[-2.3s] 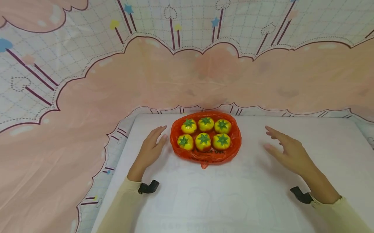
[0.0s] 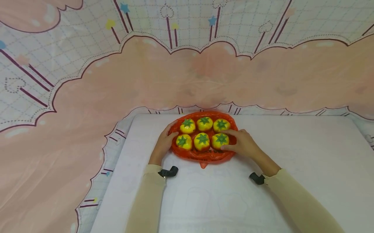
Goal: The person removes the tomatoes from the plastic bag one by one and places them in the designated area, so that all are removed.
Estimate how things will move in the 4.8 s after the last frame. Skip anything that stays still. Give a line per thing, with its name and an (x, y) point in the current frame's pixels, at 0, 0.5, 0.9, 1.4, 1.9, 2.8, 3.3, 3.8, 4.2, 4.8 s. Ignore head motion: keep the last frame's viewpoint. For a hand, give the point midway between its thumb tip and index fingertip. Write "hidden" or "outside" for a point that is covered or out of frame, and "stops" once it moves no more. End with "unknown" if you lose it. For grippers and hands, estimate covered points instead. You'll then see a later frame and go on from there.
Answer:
yellow tomato with green top: (220, 141) (223, 140) (225, 139) (229, 137) (237, 137) (246, 131) (250, 129) stops
right hand: (217, 140) (219, 140) (221, 138) (226, 137) (234, 136) (242, 130) (246, 128) stops

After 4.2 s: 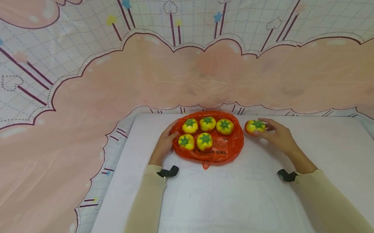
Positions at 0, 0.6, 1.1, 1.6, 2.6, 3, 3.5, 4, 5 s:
right hand: (252, 126) (251, 126) (251, 126) (251, 127) (252, 126) (254, 124) (248, 121) (238, 122) (224, 123)

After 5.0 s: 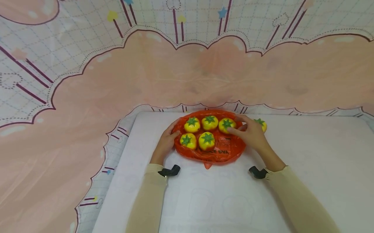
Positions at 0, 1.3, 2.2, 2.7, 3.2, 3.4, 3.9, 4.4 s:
yellow tomato with green top: (227, 126) (227, 126) (227, 128) (229, 128) (231, 127) (232, 126) (235, 125) (240, 123)
right hand: (227, 123) (223, 125) (223, 127) (225, 128) (228, 126) (229, 126) (232, 124) (237, 123)

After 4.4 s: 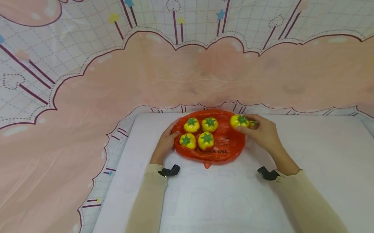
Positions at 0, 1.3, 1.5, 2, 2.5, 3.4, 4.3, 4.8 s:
yellow tomato with green top: (239, 122) (252, 120) (254, 120) (262, 121) (267, 121) (276, 122) (277, 126) (276, 127)
right hand: (236, 122) (250, 118) (252, 118) (260, 119) (266, 119) (274, 120) (276, 122) (275, 124)

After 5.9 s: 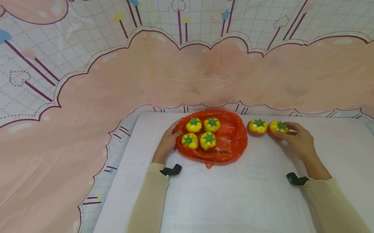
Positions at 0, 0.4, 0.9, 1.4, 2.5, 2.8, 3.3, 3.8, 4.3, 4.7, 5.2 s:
right hand: (277, 126) (277, 125) (275, 123) (261, 123) (226, 131) (217, 133) (210, 136) (205, 139) (204, 139) stops

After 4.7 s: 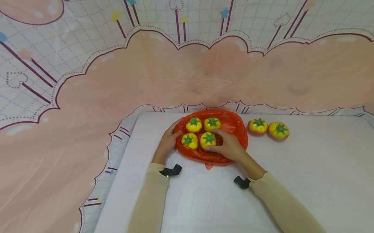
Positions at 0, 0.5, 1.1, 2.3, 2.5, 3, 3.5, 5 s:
yellow tomato with green top: (208, 140) (208, 141) (211, 141) (219, 136) (221, 136) (227, 134) (233, 133) (248, 130)
right hand: (203, 139) (203, 140) (205, 140) (215, 136) (217, 135) (222, 133) (229, 131) (244, 128)

